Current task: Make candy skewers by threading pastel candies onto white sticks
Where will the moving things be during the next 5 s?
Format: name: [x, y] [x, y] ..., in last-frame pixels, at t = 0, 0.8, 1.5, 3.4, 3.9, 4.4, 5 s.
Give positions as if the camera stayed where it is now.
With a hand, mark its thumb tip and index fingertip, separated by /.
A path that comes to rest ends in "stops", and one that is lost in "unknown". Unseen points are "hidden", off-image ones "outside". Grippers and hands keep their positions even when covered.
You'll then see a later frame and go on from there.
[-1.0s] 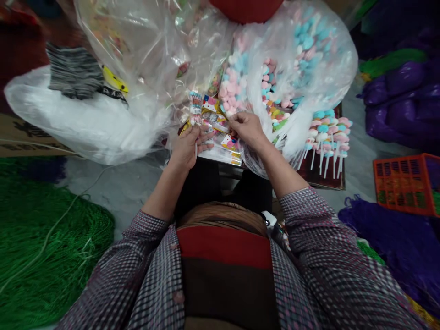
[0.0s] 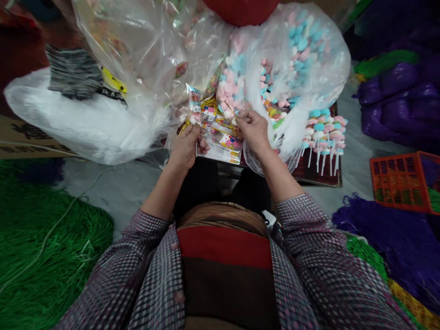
wrapped candy skewer: [195, 106] [226, 121] [222, 119] [237, 120] [250, 136] [247, 128] [245, 121]
gold twist tie: [228, 123] [228, 137] [223, 134] [227, 137] [236, 152] [239, 145] [238, 137]
left hand: [200, 117]/[203, 130] [225, 130]/[225, 142] [221, 133]/[219, 141] unknown

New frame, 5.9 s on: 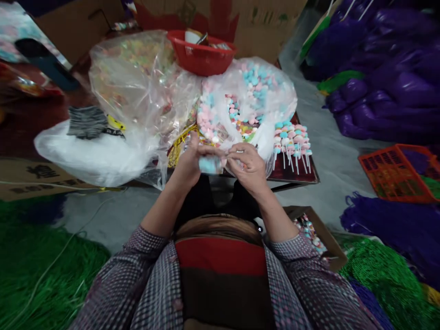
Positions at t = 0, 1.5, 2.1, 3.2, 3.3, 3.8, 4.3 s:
clear printed candy wrapper: hidden [203, 145] [210, 141] [225, 154] [228, 155] [229, 157] [232, 158]
left hand: [196, 130]/[216, 157] [206, 153]/[203, 154] [208, 141]/[208, 144] [228, 156]/[229, 155] [224, 153]/[222, 156] [228, 158]/[223, 163] [233, 158]/[224, 166]
right hand: [229, 156]/[224, 160] [307, 214]/[309, 216] [247, 168]/[244, 164] [235, 154]/[235, 155] [237, 152]/[240, 158] [238, 152]/[239, 158] [243, 152]/[242, 162]

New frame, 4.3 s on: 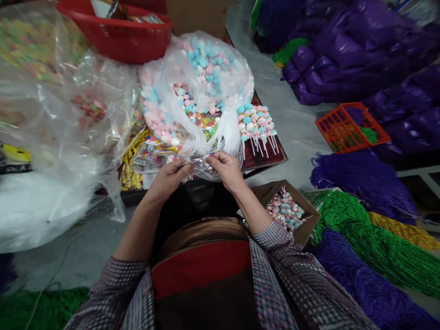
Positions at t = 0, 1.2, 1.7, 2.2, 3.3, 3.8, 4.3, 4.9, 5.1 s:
clear printed candy wrapper: [195, 164] [174, 156] [172, 154] [168, 158] [177, 168] [182, 170] [180, 168] [155, 157] [156, 152]
pastel candy skewer with blue ends: hidden hidden [257, 121] [234, 124] [223, 163] [221, 167] [213, 168] [193, 169] [190, 169]
left hand: [195, 166]/[190, 175] [180, 157]/[179, 162] [175, 156]/[173, 162] [169, 162]/[171, 166] [176, 164]/[173, 170] [180, 168]/[177, 172] [173, 165]/[180, 164] [161, 153]/[177, 147] [163, 146]/[180, 148]
right hand: [204, 156]/[209, 164] [248, 133]/[249, 132] [257, 129]/[251, 130] [246, 149]/[247, 150] [250, 163]/[249, 162] [250, 166]/[248, 166] [241, 172]/[240, 175] [223, 183]/[223, 185] [214, 187]/[213, 188]

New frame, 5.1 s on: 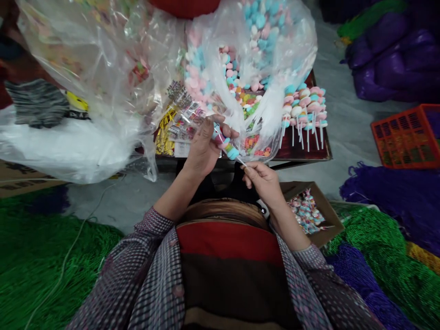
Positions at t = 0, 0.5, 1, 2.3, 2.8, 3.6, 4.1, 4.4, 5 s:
clear printed candy wrapper: [197, 116] [189, 112] [199, 118] [206, 121] [204, 132] [205, 137] [207, 132] [204, 134] [208, 131]
left hand: [206, 110]/[221, 117] [207, 115]/[219, 106] [227, 125]/[226, 140] [226, 122]/[232, 117] [198, 108]/[215, 112] [206, 114]/[212, 110] [217, 119]/[220, 117] [215, 119]/[217, 114] [231, 130]/[230, 129]
right hand: [245, 167]/[241, 169] [237, 168]/[232, 168] [239, 166]/[235, 171] [242, 168]/[239, 170] [245, 164]/[239, 173] [247, 166]/[245, 164] [244, 162]/[239, 174] [239, 168]/[239, 166] [236, 162]/[231, 168]

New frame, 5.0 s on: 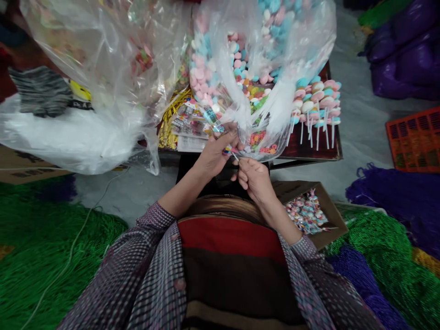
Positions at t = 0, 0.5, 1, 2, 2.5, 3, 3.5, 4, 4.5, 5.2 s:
clear printed candy wrapper: [212, 125] [216, 124] [242, 111] [238, 111] [236, 110] [267, 132] [253, 117] [158, 91] [162, 98] [188, 100]
pastel candy skewer with blue ends: [221, 136] [218, 128] [242, 114] [238, 108] [236, 111] [265, 135] [252, 119] [159, 92] [163, 100] [188, 101]
gold twist tie: hidden hidden hidden hidden hidden hidden hidden hidden [210, 115] [189, 121]
left hand: [236, 125]/[235, 124] [230, 114]/[230, 120] unknown
right hand: [240, 158]/[234, 165] [237, 158]/[233, 161] [239, 149]/[238, 153] [238, 151]/[234, 140] [231, 154]/[230, 160] [263, 135]/[245, 124] [238, 127]/[239, 116] [209, 114]/[210, 118] [213, 115]/[212, 117] [192, 126]/[194, 128]

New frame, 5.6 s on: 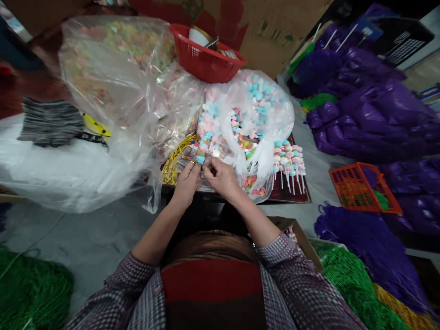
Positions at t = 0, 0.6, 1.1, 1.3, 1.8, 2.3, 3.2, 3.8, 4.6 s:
clear printed candy wrapper: [203, 147] [231, 160] [234, 157] [228, 156] [225, 153] [226, 162] [254, 207] hidden hidden
pastel candy skewer with blue ends: [203, 148] [230, 161] [233, 159] [228, 157] [225, 154] [226, 164] [254, 208] hidden hidden
gold twist tie: [202, 166] [221, 182] [225, 177] [221, 173] [221, 173] [224, 174] hidden hidden hidden
clear printed candy wrapper: hidden hidden hidden hidden hidden hidden hidden [202, 159] [222, 180]
left hand: [203, 163]/[195, 171] [220, 175]/[217, 189] [223, 169]/[223, 186] [219, 164]/[220, 181] [222, 170]/[219, 172] [211, 157]/[226, 180] [243, 215]/[254, 222] [212, 164]/[205, 165] [234, 185]/[230, 182]
right hand: [204, 169]/[203, 171] [220, 179]/[224, 179] [226, 174]/[228, 180] [223, 173]/[224, 178] [224, 174]/[221, 178] [231, 168]/[228, 172] [259, 200]/[259, 201] [291, 232]/[291, 232] [238, 177]/[234, 180]

